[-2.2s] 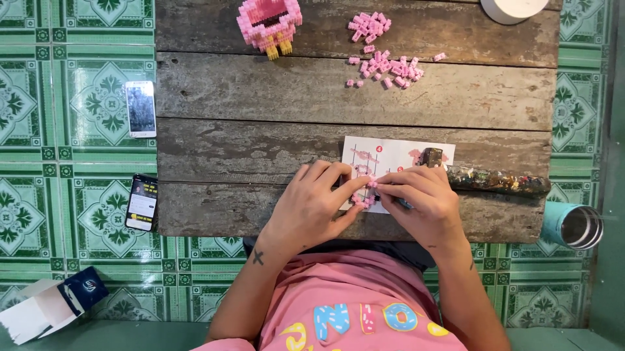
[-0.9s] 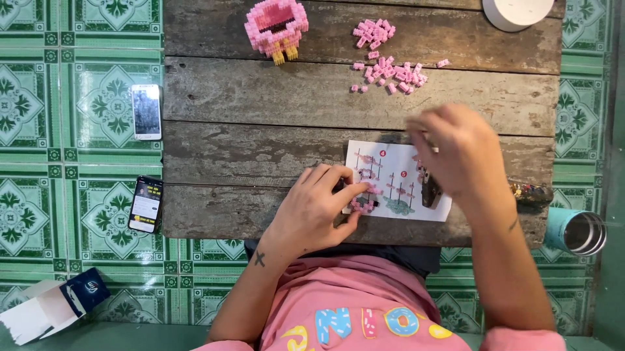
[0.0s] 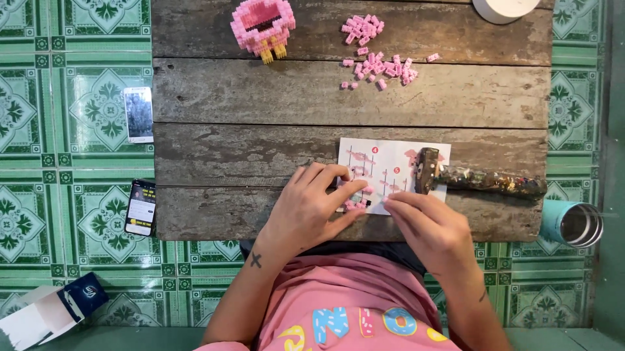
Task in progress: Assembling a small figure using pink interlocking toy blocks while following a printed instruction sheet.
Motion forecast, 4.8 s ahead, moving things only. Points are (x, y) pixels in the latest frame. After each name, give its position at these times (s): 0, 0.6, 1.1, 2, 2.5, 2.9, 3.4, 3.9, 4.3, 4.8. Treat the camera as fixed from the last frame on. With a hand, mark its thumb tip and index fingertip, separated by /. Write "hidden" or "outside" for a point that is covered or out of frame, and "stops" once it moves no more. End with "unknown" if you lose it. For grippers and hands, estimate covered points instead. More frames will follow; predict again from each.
ring of pink blocks: (357, 199) (358, 200) (357, 200) (357, 198) (357, 195) (351, 185) (344, 136) (364, 72) (369, 80) (370, 83)
small pink block: (386, 200) (371, 194) (371, 193) (370, 192) hidden hidden hidden hidden hidden hidden
small pink block: (382, 85) (382, 85) (382, 85) (382, 85) (382, 85) (380, 88) (379, 105) (399, 77) (394, 81) (392, 83)
left hand: (364, 207)/(362, 185) (363, 207)/(361, 185) (364, 207)/(361, 186) (362, 207)/(360, 186) (359, 209)/(358, 180) (354, 196)/(356, 166) (350, 149)/(360, 117) (379, 86)/(372, 49) (378, 99)/(372, 64) (380, 96)/(376, 64)
right hand: (391, 207)/(385, 206) (381, 200)/(375, 201) (382, 198)/(375, 200) (382, 197)/(374, 198) (394, 105)/(397, 95) (384, 94)/(392, 86) (383, 109)/(375, 99) (397, 85)/(399, 68) (391, 88)/(396, 71) (387, 90)/(395, 72)

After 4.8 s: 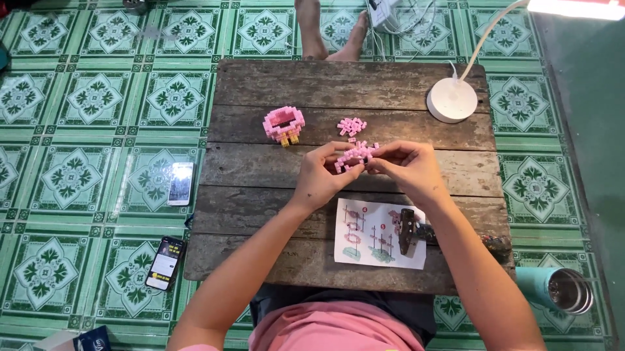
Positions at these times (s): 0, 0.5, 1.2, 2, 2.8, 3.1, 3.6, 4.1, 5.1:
ring of pink blocks: (353, 158) (353, 159) (357, 162) (358, 164) (359, 163) (361, 163) (350, 171) (347, 173) (342, 175)
left hand: (360, 166)/(357, 145) (361, 170)/(360, 150) (359, 159)/(361, 149) (359, 158)/(362, 149) (362, 159)/(365, 150) (361, 158)/(365, 147) (356, 166)/(362, 162) (360, 181)/(359, 178) (287, 126)/(281, 103)
right hand: (365, 162)/(371, 151) (365, 164)/(370, 154) (362, 168)/(367, 160) (364, 168)/(366, 154) (364, 167)/(367, 155) (364, 165)/(368, 154) (365, 170)/(365, 169) (370, 174)/(369, 168) (362, 185)/(359, 176)

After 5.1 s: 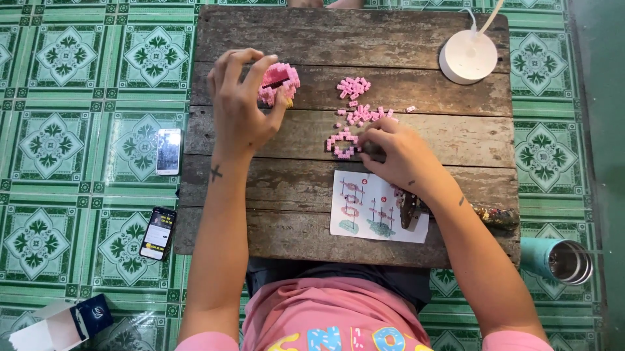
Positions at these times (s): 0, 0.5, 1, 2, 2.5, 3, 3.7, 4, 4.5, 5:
pink block figure with yellow feet: (278, 84) (291, 88) (306, 101) (326, 114) (349, 128) stops
ring of pink blocks: (343, 145) (344, 149) (347, 148) (344, 152) (352, 123) (348, 124) (354, 126) stops
left hand: (281, 89)/(273, 59) (298, 100)/(294, 73) (310, 112)/(314, 86) (329, 127)/(338, 98) (355, 147)/(362, 99) (354, 145)/(360, 105) (352, 143)/(356, 107) (348, 144)/(355, 106) (352, 143)/(357, 107) (355, 142)/(356, 103)
right hand: (364, 156)/(361, 146) (360, 155)/(361, 153) (359, 158)/(356, 155) (352, 161)/(350, 162) (363, 140)/(353, 139) (360, 142)/(349, 141) (366, 132)/(360, 105) (365, 128)/(368, 102) (356, 131)/(355, 106) (374, 114)/(360, 103)

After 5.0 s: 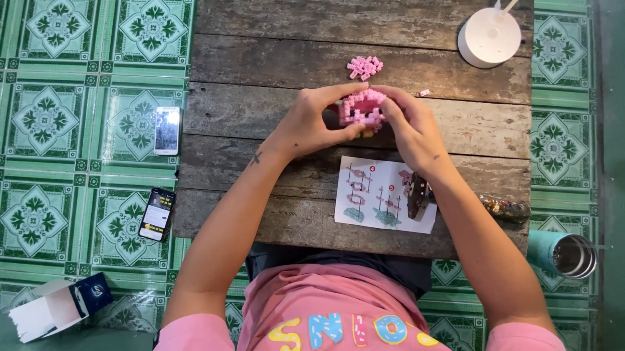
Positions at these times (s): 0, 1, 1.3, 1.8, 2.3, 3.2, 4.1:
pink block figure with yellow feet: (362, 111) (366, 131) (365, 131) (373, 106) (377, 105) (383, 105) (376, 105)
ring of pink blocks: (362, 107) (364, 117) (364, 116) (373, 104) (377, 118) (382, 123) (376, 123)
left hand: (363, 126)/(367, 83) (373, 130)/(378, 101) (371, 131)/(376, 101) (371, 132)/(370, 78) (375, 129)/(377, 84) (380, 129)/(380, 95) (382, 129)/(379, 103)
right hand: (385, 96)/(370, 84) (378, 119)/(374, 115) (375, 118)/(372, 114) (403, 98)/(404, 55) (377, 125)/(383, 93) (382, 133)/(390, 95) (375, 130)/(381, 93)

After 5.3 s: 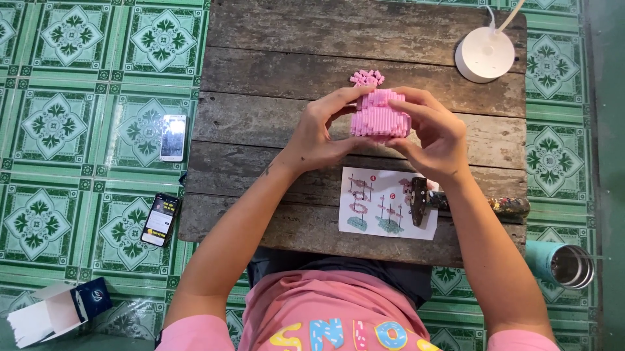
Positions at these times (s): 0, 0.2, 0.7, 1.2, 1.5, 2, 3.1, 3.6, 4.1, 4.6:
pink block figure with yellow feet: (380, 116) (377, 116) (382, 118) (383, 119) (377, 120) (382, 119) (374, 128) (371, 134) (380, 121) (372, 108)
ring of pink blocks: (380, 133) (377, 125) (383, 110) (383, 116) (377, 122) (383, 109) (380, 116) (377, 120) (382, 106) (372, 92)
left hand: (378, 144)/(374, 84) (375, 138)/(371, 87) (363, 121)/(372, 97) (372, 126)/(378, 92) (375, 129)/(379, 90) (376, 134)/(376, 92) (370, 124)/(377, 111) (369, 128)/(376, 117) (379, 155)/(379, 90) (369, 134)/(364, 84)
right hand: (383, 141)/(392, 104) (394, 125)/(384, 95) (416, 104)/(389, 87) (397, 116)/(384, 93) (382, 128)/(381, 101) (409, 106)/(389, 93) (380, 127)/(375, 103) (383, 131)/(377, 109) (400, 114)/(392, 93) (380, 144)/(400, 77)

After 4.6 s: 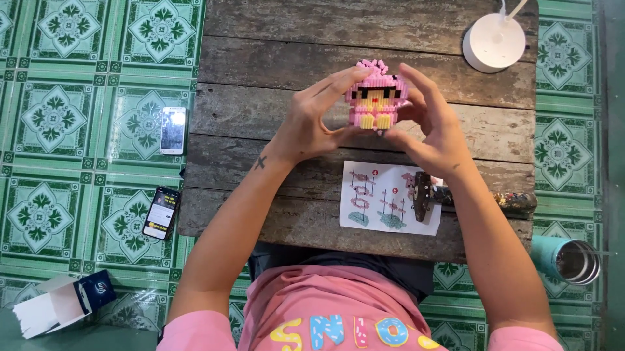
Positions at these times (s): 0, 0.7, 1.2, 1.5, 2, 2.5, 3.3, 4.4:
pink block figure with yellow feet: (376, 100) (306, 56) (311, 64) stops
ring of pink blocks: (376, 83) (304, 42) (311, 55) stops
small pink block: hidden (355, 96) (355, 96) (355, 96) (351, 139) (347, 188) (340, 178) (361, 131)
small pink block: hidden hidden hidden hidden hidden (386, 107) (370, 135) (367, 131)
left hand: (373, 127)/(368, 75) (326, 83)/(298, 48) (322, 86)/(312, 38) (348, 102)/(363, 90) (352, 113)/(352, 113) (344, 191)/(344, 189) (338, 180)/(340, 172) (362, 130)/(362, 120)
right hand: (384, 137)/(406, 67) (395, 130)/(397, 126) (381, 138)/(384, 123) (380, 141)/(383, 128) (392, 126)/(392, 111) (385, 111)/(392, 104) (374, 134)/(367, 127) (371, 131)/(365, 123)

